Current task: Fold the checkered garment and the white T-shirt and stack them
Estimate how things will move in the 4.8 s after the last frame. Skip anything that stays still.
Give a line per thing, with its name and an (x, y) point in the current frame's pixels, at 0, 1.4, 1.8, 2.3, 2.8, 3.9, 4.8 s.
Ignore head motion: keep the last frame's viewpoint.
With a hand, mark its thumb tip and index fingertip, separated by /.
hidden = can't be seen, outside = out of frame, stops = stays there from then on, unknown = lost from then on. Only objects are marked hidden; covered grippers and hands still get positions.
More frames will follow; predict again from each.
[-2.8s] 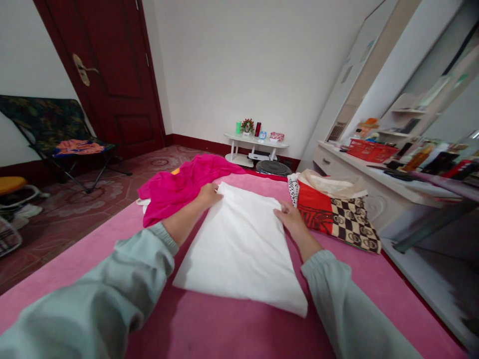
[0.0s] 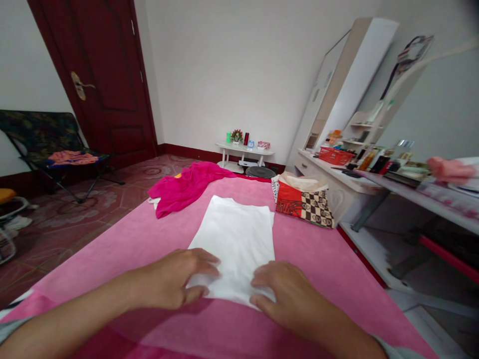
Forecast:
right hand: (258, 291)/(253, 283) (267, 206)/(265, 207) (244, 212)/(244, 205) (242, 212)/(239, 208) (265, 219)/(264, 211) (268, 217)/(268, 211) (270, 214)/(265, 209)

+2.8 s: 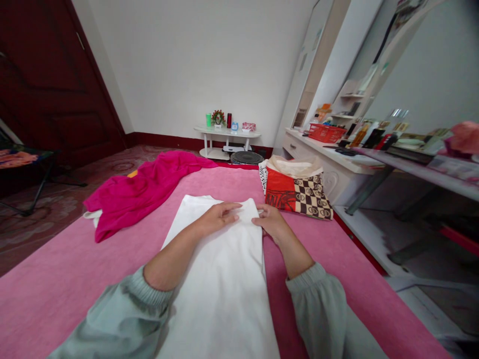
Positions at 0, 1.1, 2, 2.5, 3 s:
left hand: (242, 218)/(244, 207) (192, 205)/(185, 206) (195, 199)/(194, 193) (222, 224)/(217, 207) (199, 290)/(203, 244)
right hand: (252, 221)/(251, 209) (256, 216)/(256, 209) (258, 214)/(251, 208) (245, 215)/(252, 203) (261, 262)/(262, 256)

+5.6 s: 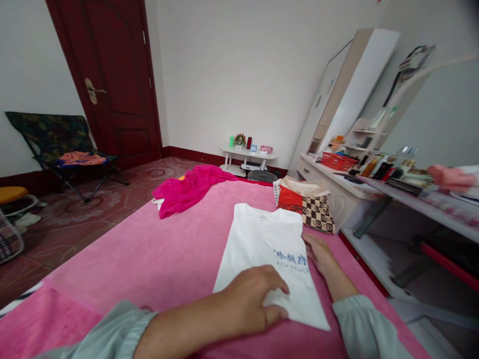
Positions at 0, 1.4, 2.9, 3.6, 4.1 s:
white T-shirt: (266, 254) (239, 234) stops
left hand: (283, 310)/(288, 290) (211, 250)/(209, 236) (216, 194)/(214, 198) (222, 190)/(218, 193) unknown
right hand: (300, 235)/(301, 236) (258, 234)/(261, 220) (209, 252)/(205, 252) stops

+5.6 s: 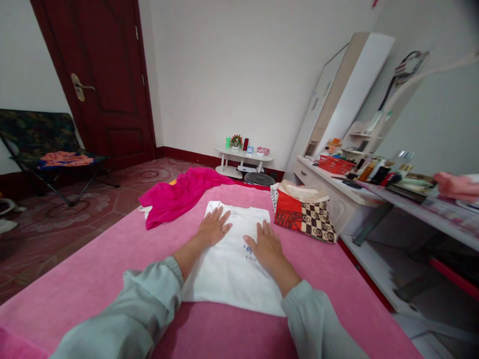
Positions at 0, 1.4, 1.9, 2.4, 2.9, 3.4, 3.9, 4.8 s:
white T-shirt: (237, 251) (238, 252) (252, 255) (258, 255) (315, 189) (314, 200) (313, 210) (302, 210)
left hand: (230, 224)/(228, 211) (213, 236)/(206, 231) (255, 247)/(259, 243) (222, 233)/(228, 229) (222, 234)/(228, 233) stops
right hand: (247, 239)/(259, 226) (269, 246)/(268, 238) (259, 224)/(252, 223) (259, 228)/(258, 220) (311, 179)/(309, 172) unknown

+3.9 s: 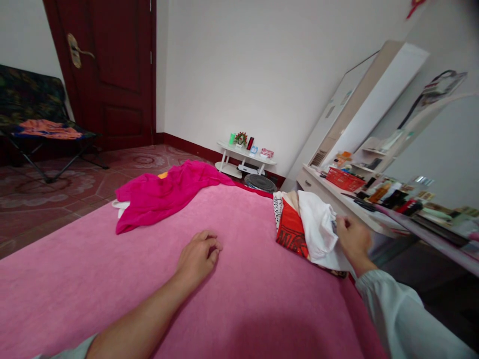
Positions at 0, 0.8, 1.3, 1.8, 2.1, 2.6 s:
white T-shirt: (320, 229) (306, 226) stops
right hand: (338, 218)/(339, 222) (321, 209)/(337, 202) (336, 223)/(350, 215) (312, 218)/(320, 214) (309, 221)/(315, 221) (254, 251)/(256, 235)

